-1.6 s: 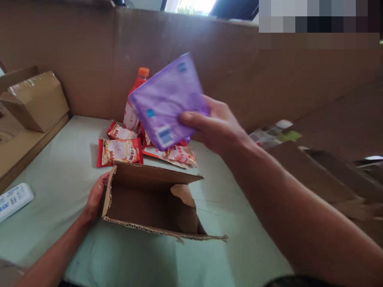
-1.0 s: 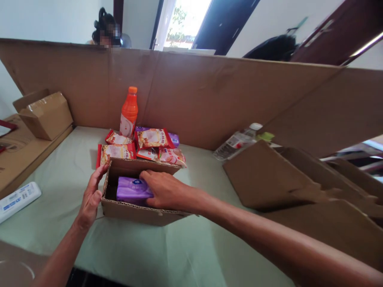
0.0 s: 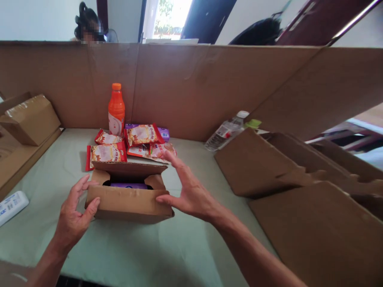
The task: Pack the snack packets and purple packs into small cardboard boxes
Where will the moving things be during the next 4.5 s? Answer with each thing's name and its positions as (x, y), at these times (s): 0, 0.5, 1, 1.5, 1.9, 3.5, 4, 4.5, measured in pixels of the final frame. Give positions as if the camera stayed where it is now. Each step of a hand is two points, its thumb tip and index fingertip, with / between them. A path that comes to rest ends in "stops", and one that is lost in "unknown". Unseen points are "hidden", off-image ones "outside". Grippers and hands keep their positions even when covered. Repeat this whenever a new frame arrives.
small cardboard box: (129, 195) (129, 194) (130, 196) (93, 181) outside (13, 146) stops
small cardboard box: (317, 235) (317, 235) (317, 235) (317, 235) hidden hidden (142, 205) (142, 205)
left hand: (96, 197)/(87, 175) (99, 196)/(106, 183) (103, 207)/(109, 184) (71, 205)/(67, 181) outside (120, 203)/(119, 188) (114, 240)/(102, 182) (108, 227)/(104, 177)
right hand: (156, 198)/(166, 154) (161, 208)/(150, 187) (167, 208)/(155, 189) (127, 173)/(115, 164) (19, 142)/(17, 136) unknown

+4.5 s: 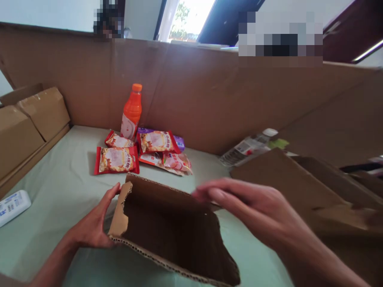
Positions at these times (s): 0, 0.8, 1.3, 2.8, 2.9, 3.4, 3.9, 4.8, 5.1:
small cardboard box: (171, 231) (148, 215) (154, 230) (158, 234) (160, 234) (165, 237) (157, 229) (69, 131) (67, 129)
red snack packet: (117, 160) (116, 165) (251, 109) (152, 230) (152, 230) hidden hidden hidden hidden
left hand: (122, 248)/(118, 185) (101, 259)/(100, 195) (109, 255)/(105, 189) (111, 245)/(114, 219) (110, 237)/(111, 211) (110, 230)/(121, 210) (125, 247)/(121, 210) (70, 134)/(55, 129) (69, 133)/(50, 126)
right hand: (203, 194)/(191, 198) (117, 165)/(118, 160) (224, 150)/(232, 154) outside/(182, 238) (207, 277)/(188, 230) (188, 269)/(175, 224) (188, 243)/(182, 211) (99, 193)/(93, 187) (98, 193)/(93, 189)

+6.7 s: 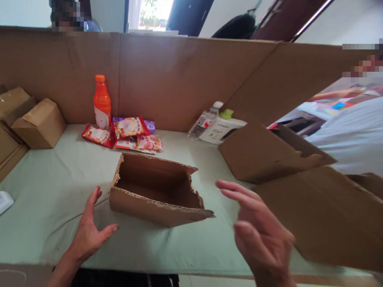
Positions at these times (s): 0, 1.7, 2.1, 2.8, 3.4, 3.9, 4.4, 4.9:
small cardboard box: (157, 190) (123, 174) (129, 176) (126, 171) (127, 168) (126, 171) (128, 169) (130, 174)
red snack packet: (130, 127) (164, 113) (116, 166) (125, 169) (125, 169) (125, 169) (125, 169) hidden
left hand: (114, 220)/(98, 187) (104, 194)/(86, 177) (104, 196)/(90, 179) (97, 192)/(82, 172) (99, 184)/(100, 173) (98, 185)/(101, 185) (100, 172)/(97, 157) (108, 185)/(107, 165)
right hand: (225, 214)/(211, 192) (157, 136)/(160, 133) (141, 164)/(143, 166) (172, 172)/(165, 160) (164, 174)/(166, 159) (157, 169)/(152, 164) (160, 163)/(158, 146) (149, 187)/(144, 165)

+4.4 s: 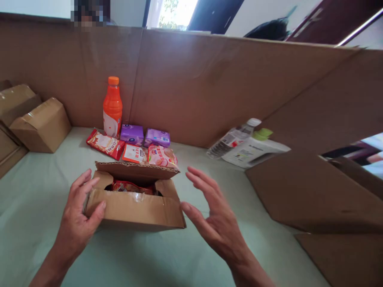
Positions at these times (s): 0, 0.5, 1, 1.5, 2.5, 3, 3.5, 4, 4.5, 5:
small cardboard box: (136, 199) (135, 206) (54, 196) (6, 177) outside outside outside (11, 165) stops
small cardboard box: (311, 194) (311, 194) (311, 194) (311, 194) (311, 194) (311, 194) (311, 194) (311, 194) (311, 194) (266, 194)
left hand: (100, 199)/(97, 179) (108, 219)/(110, 186) (53, 216)/(40, 197) (6, 188)/outside outside outside (3, 211)/outside (55, 214)/(54, 202) (119, 234)/(125, 218) (118, 234)/(115, 208)
right hand: (181, 199)/(181, 174) (162, 226)/(157, 195) (98, 182)/(89, 170) (50, 171)/(49, 153) (41, 176)/(39, 159) unknown

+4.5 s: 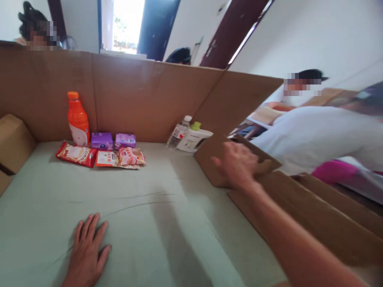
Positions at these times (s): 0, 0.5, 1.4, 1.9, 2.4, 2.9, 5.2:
small cardboard box: (230, 162) (187, 170) (115, 223) (117, 226) (122, 222) (122, 234) hidden
pink snack pouch: (132, 156) (132, 156) (132, 156) (129, 158) (160, 198) (154, 198) (149, 203)
white and orange snack pouch: (109, 159) (109, 159) (109, 159) (109, 159) (109, 159) (109, 159) (116, 169)
left hand: (103, 242)/(107, 225) (100, 242)/(94, 216) (77, 250)/(64, 208) (40, 257)/(55, 215) (86, 222)/(82, 189) (69, 218)/(83, 185) unknown
right hand: (210, 156)/(213, 152) (193, 185)/(188, 182) (153, 207)/(142, 209) (141, 162)/(134, 156) (169, 209)/(163, 205) (150, 196)/(143, 186) (111, 167)/(113, 164)

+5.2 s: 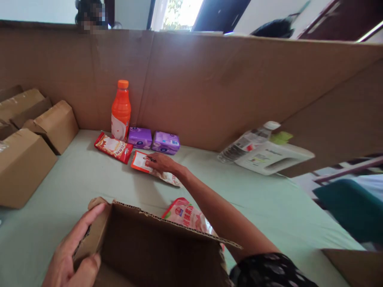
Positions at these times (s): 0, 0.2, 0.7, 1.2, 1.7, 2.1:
red snack packet: (114, 147) (114, 147) (111, 152) (139, 137) (127, 253) (117, 258)
right hand: (145, 163)/(147, 160) (140, 157)/(139, 153) (112, 153)/(115, 150) (146, 140)/(151, 141) (155, 247)/(150, 250) (147, 248)/(144, 250)

